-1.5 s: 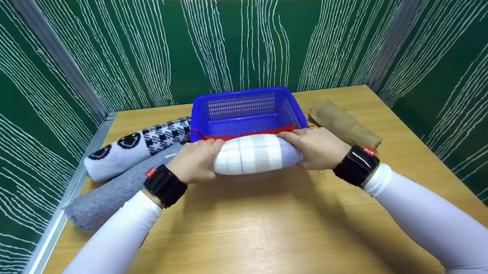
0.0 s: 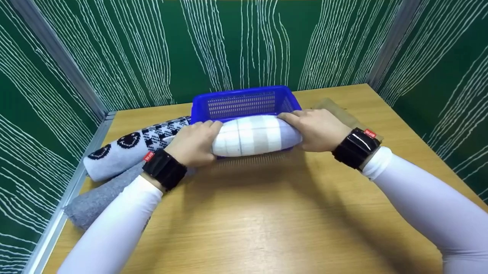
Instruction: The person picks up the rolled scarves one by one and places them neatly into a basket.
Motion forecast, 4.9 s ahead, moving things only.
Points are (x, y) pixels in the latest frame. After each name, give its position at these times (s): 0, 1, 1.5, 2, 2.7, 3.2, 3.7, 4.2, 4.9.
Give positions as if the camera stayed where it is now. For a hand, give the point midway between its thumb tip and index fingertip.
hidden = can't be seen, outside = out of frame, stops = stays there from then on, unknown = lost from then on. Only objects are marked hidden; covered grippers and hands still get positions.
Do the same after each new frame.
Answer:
white plaid rolled scarf: (256, 135) (254, 122) (254, 119) (253, 115) (251, 108) (250, 104) (249, 100) (248, 100) (248, 104)
left hand: (228, 142) (226, 129) (226, 125) (227, 121) (225, 113) (225, 109) (224, 105) (225, 103) (228, 106)
right hand: (297, 129) (294, 118) (293, 115) (292, 111) (289, 104) (289, 99) (288, 94) (286, 95) (285, 99)

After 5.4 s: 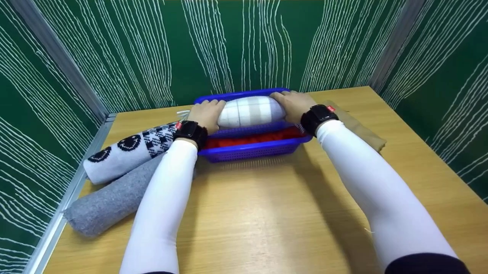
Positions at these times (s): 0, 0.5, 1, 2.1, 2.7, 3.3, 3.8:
white plaid rolled scarf: (250, 111) (250, 114) (248, 114) (248, 120) (247, 121) stops
left hand: (232, 114) (233, 117) (229, 119) (230, 118) (228, 118) (229, 125) (229, 126)

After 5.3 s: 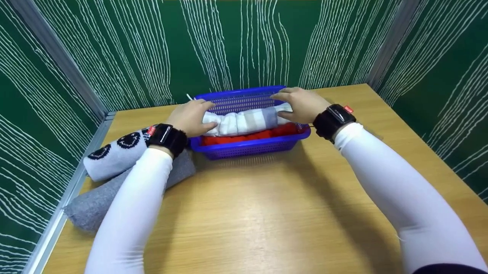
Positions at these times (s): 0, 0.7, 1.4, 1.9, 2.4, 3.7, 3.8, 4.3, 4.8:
left hand: (226, 114) (222, 123) (212, 134) (209, 141) (201, 149) (178, 162) (177, 163) (166, 171) (153, 179)
right hand: (284, 106) (272, 115) (254, 127) (249, 135) (245, 142) (229, 154) (228, 155) (226, 158) (221, 165)

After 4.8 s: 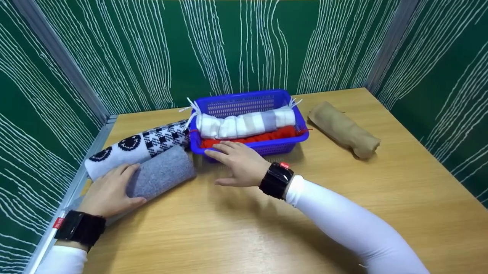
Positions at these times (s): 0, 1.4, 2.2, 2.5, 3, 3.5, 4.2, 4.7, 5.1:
gray rolled scarf: (131, 190) (135, 189) (146, 189) (155, 190) (161, 192) (160, 193) (159, 193) (157, 190) (156, 186)
left hand: (153, 180) (131, 196) (138, 198) (144, 198) (144, 200) (144, 201) (139, 196) (137, 193) (136, 187)
right hand: (220, 166) (213, 173) (208, 177) (204, 180) (199, 185) (200, 186) (203, 185) (203, 181) (204, 178)

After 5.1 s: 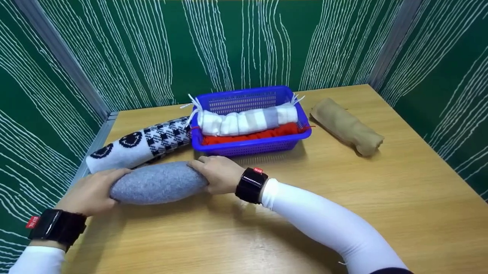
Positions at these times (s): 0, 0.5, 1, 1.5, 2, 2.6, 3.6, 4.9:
gray rolled scarf: (158, 183) (158, 174) (158, 168) (162, 161) (168, 153) (178, 144) (199, 131) (226, 116)
left hand: (138, 184) (139, 175) (138, 168) (142, 162) (146, 155) (154, 146) (171, 134) (198, 119)
right hand: (206, 175) (207, 168) (207, 162) (212, 154) (217, 149) (222, 140) (245, 124) (269, 110)

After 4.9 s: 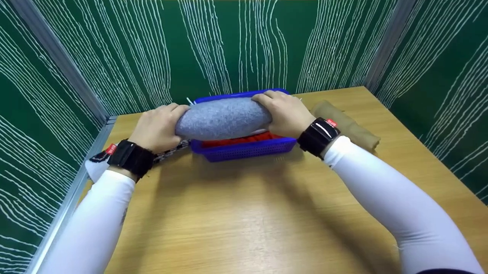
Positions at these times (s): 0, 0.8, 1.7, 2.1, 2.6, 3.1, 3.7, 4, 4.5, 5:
gray rolled scarf: (224, 119) (237, 108) (246, 100) (247, 99) (248, 97) (248, 94) (248, 97) (249, 100) (250, 104) (248, 104)
left hand: (196, 122) (208, 111) (218, 104) (220, 103) (222, 100) (224, 98) (225, 98) (228, 100) (229, 105) (227, 105)
right hand: (266, 112) (281, 103) (291, 93) (293, 91) (292, 88) (292, 86) (290, 88) (289, 93) (289, 96) (287, 98)

